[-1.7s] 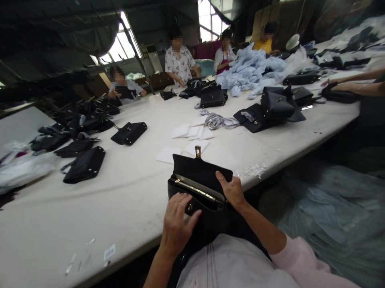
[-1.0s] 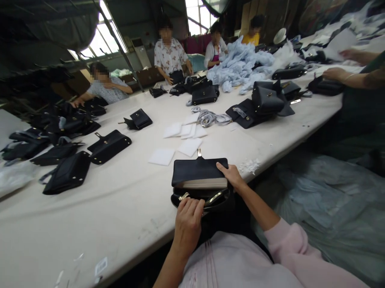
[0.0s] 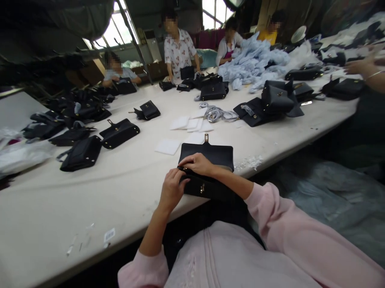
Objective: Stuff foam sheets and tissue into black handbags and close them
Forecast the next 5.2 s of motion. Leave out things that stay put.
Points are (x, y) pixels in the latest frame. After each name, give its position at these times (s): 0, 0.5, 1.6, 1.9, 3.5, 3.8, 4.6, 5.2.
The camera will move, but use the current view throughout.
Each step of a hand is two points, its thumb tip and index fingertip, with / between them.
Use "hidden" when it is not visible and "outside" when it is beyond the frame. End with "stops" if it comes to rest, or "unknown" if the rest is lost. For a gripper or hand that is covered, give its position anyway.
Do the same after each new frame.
black handbag with gold clasp: (206, 172) (199, 171) (192, 176) (185, 180) hidden (184, 175) stops
white foam sheet: (194, 139) (194, 139) (194, 139) (194, 139) (210, 123) (184, 154) (168, 176) (169, 184)
left hand: (187, 180)/(187, 177) (177, 179)/(177, 181) (166, 163)/(162, 166) (169, 193)/(172, 194) unknown
right hand: (183, 167)/(178, 167) (216, 169)/(210, 165) (216, 148)/(209, 144) (212, 177)/(209, 174) (213, 126)/(216, 125) (199, 157)/(199, 154) (183, 177)/(184, 178) (191, 178)/(192, 184)

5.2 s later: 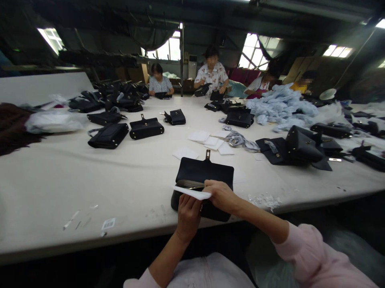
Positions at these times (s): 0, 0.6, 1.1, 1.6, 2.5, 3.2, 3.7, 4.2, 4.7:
black handbag with gold clasp: (204, 190) (206, 191) (209, 190) (207, 189) (205, 188) (224, 175) (208, 187) stops
white foam sheet: (192, 193) (195, 185) (202, 195) (193, 185) hidden hidden (215, 197) (219, 196) (224, 200)
left hand: (199, 202)/(205, 200) (199, 200)/(202, 201) (196, 200)/(198, 203) (195, 201)/(199, 201) (190, 192)/(195, 189) unknown
right hand: (210, 195)/(210, 201) (202, 190)/(193, 178) (214, 198)/(202, 200) (190, 191)/(196, 192) (194, 201)/(197, 203) (215, 198)/(217, 198) (219, 188)/(223, 192) (234, 205)/(232, 204) (230, 200)/(232, 201)

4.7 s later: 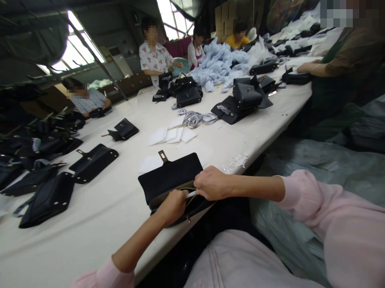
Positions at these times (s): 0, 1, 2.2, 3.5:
black handbag with gold clasp: (176, 190) (187, 190) (174, 194) (145, 215)
white foam sheet: (191, 194) (198, 187) hidden hidden
left hand: (184, 198)/(188, 204) (194, 195)/(197, 201) (200, 205)/(205, 200) (134, 205)/(132, 194)
right hand: (197, 190)/(201, 189) (206, 171)/(213, 176) (202, 200)/(207, 202) (194, 211)/(206, 205)

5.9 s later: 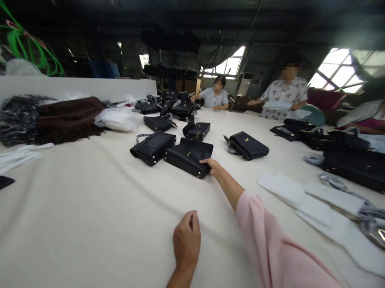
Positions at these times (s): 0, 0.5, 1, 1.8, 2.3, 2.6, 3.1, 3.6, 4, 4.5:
black handbag with gold clasp: (188, 158) outside outside outside outside outside outside outside outside outside
left hand: (194, 213)/(196, 214) (200, 279)/(191, 253) unknown
right hand: (199, 161)/(201, 160) outside unknown

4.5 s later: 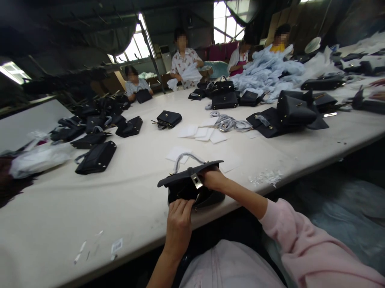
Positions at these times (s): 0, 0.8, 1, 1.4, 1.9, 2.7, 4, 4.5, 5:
black handbag with gold clasp: (194, 186) (190, 178) (192, 180) (195, 188) (194, 188) (193, 189) (192, 188) stops
white foam sheet: (179, 154) (179, 154) (174, 156) (200, 126) (186, 174) (181, 180) (182, 186) hidden hidden
left hand: (189, 207)/(195, 200) (183, 194)/(191, 188) (185, 193)/(192, 188) (184, 199)/(191, 198) (188, 185)/(191, 179) (185, 194)/(190, 187) (181, 194)/(185, 192) (180, 197)/(185, 199) (176, 187)/(176, 182)
right hand: (200, 178)/(194, 178) (191, 146)/(192, 145) (176, 162)/(177, 150) (199, 130)/(203, 126) (193, 177)/(190, 170) (194, 186)/(194, 186) (192, 186)/(187, 189) unknown

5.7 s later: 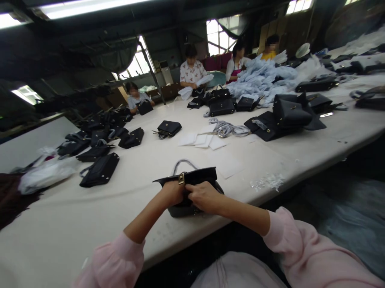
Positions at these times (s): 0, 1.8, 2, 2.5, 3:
left hand: (181, 192)/(184, 192) (200, 189)/(201, 182) (207, 194)/(206, 183) (210, 187)/(213, 181) unknown
right hand: (191, 201)/(192, 202) (215, 188)/(212, 184) (215, 189)/(212, 186) (212, 186)/(211, 187) (217, 197)/(218, 195)

